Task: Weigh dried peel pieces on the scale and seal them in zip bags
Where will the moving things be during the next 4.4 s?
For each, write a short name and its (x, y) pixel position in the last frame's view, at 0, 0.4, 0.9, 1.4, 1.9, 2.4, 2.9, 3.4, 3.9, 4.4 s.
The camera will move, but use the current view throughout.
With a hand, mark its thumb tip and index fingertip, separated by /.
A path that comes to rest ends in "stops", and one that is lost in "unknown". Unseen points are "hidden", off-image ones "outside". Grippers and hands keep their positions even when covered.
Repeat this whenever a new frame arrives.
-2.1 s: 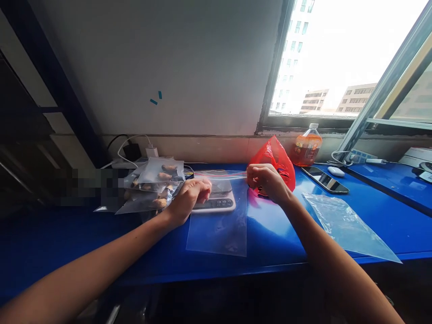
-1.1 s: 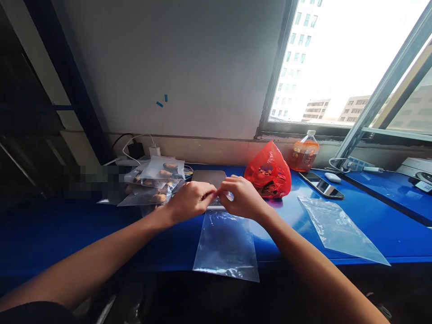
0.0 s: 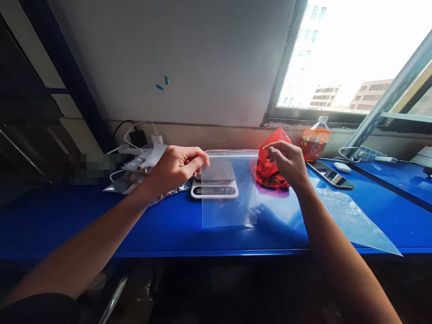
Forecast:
clear zip bag (empty): (229, 191) (275, 192) (337, 198) (335, 212) stops
clear zip bag with dried peel: (155, 158) (155, 158) (168, 157) (217, 167) (207, 202) (203, 209) (199, 215) (199, 214) (209, 203) (198, 210)
left hand: (206, 161)/(208, 170) (195, 155)/(193, 153) (163, 156)/(169, 147) (205, 170)/(216, 165) (208, 160)/(208, 154) (211, 173)/(215, 171) (215, 177)/(216, 181) (216, 179)/(217, 182) (213, 179)/(216, 183) (210, 178)/(209, 175)
right hand: (267, 152)/(262, 152) (302, 156)/(301, 156) (313, 146)/(311, 149) (240, 158)/(242, 150) (229, 174)/(224, 173) (221, 176)/(220, 167) (225, 183)/(221, 174) (222, 182)/(220, 186) (231, 174)/(229, 177) (217, 182)/(225, 184)

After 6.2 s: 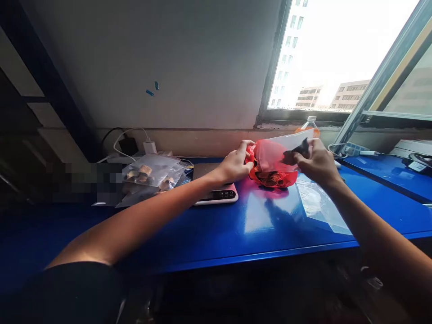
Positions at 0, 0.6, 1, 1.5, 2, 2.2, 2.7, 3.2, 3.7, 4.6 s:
clear zip bag with dried peel: (285, 151) (267, 150) (273, 147) (271, 134) (219, 150) (220, 159) (213, 175) (222, 212) (221, 227) (228, 240)
red plastic bag of dried peel: (271, 167) (259, 169) stops
left hand: (251, 166)/(256, 148) (218, 204)/(224, 186) (220, 212)/(231, 196) (221, 217)/(233, 210) (197, 166)/(186, 158) (200, 170)/(199, 169) (186, 162)/(187, 165) (205, 177)/(201, 181) (201, 182)/(198, 187) (200, 189)/(201, 195)
right hand: (294, 157)/(301, 150) (272, 135)/(276, 139) (276, 135)/(282, 139) (283, 119)/(284, 116) (240, 151)/(251, 146) (248, 141)/(247, 143) (268, 135)/(266, 146) (226, 174)/(221, 166) (224, 184)/(211, 171) (211, 190)/(209, 193)

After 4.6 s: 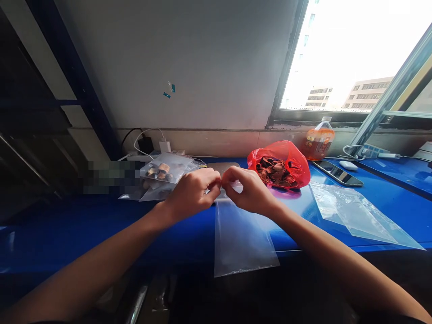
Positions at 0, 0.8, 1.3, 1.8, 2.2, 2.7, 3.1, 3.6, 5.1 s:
clear zip bag with dried peel: (243, 234) (197, 181) (290, 172) (343, 206) stops
clear zip bag with dried peel: (165, 171) hidden hidden (172, 166) (208, 190) (216, 188) (217, 188) (211, 199) (199, 218)
left hand: (217, 184)/(218, 190) (175, 146)/(176, 155) (185, 157)/(184, 161) (170, 160)/(174, 147) (202, 177)/(214, 167) (206, 179)/(218, 173) (206, 180)/(219, 175) (217, 182)/(221, 178) (214, 181)/(210, 182)
right hand: (228, 185)/(227, 188) (260, 162)/(257, 161) (321, 140)/(317, 141) unknown

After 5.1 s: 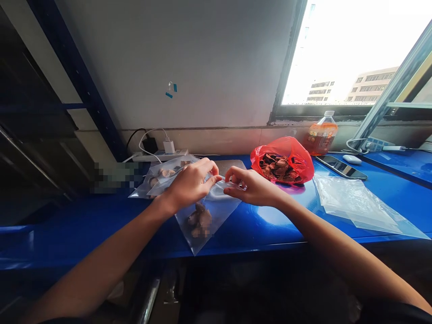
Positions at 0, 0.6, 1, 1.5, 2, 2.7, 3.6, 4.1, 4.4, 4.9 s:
clear zip bag with dried peel: (206, 213) (243, 235) (248, 241) (207, 211) (260, 139) (275, 166) (284, 146) (293, 132) (287, 116) (244, 203)
left hand: (220, 177)/(216, 178) (226, 189)/(216, 191) (232, 199)/(212, 200) (210, 160)/(194, 175) (232, 121)/(222, 140) (217, 169)/(221, 166) (224, 193)/(236, 180) (228, 198)/(239, 190) (233, 178)/(234, 165) (223, 182)/(227, 186)
right hand: (224, 192)/(226, 186) (238, 192)/(240, 191) (237, 195)/(241, 194) (243, 169)/(248, 171) (273, 187)/(270, 176) (297, 175)/(301, 175) (283, 119)/(288, 123) (306, 118)/(301, 113) (329, 92)/(316, 94) (259, 146)/(257, 146)

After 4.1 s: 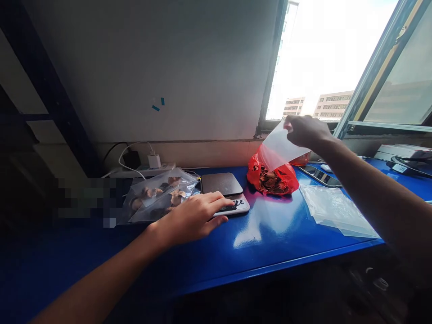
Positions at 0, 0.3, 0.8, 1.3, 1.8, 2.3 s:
clear zip bag with dried peel: (281, 147) (277, 133) (245, 223) (240, 224) (234, 261) (247, 261)
left hand: (226, 219)/(236, 208) (231, 197)/(230, 182) (220, 202)/(224, 205) (216, 188)/(212, 193) (220, 200)/(219, 205) (224, 205)/(218, 213)
right hand: (292, 135)/(286, 129) (312, 115)/(301, 116) (254, 162)/(251, 162) (242, 183)/(240, 178) (234, 199)/(225, 186) (230, 204)/(225, 205)

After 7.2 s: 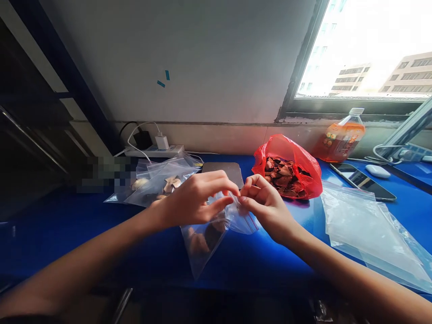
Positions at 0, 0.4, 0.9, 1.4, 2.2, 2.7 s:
clear zip bag with dried peel: (215, 229) (207, 241) (198, 240) (224, 227) (334, 179) (294, 149)
left hand: (231, 202)/(234, 201) (228, 211)/(226, 217) (223, 205)/(222, 211) (204, 181)/(201, 186) (210, 191)/(216, 185) (212, 200)/(218, 195)
right hand: (238, 200)/(247, 192) (237, 210)/(244, 203) (226, 218)/(231, 218) (262, 181)/(260, 180) (343, 191)/(347, 184) (301, 143)/(301, 151)

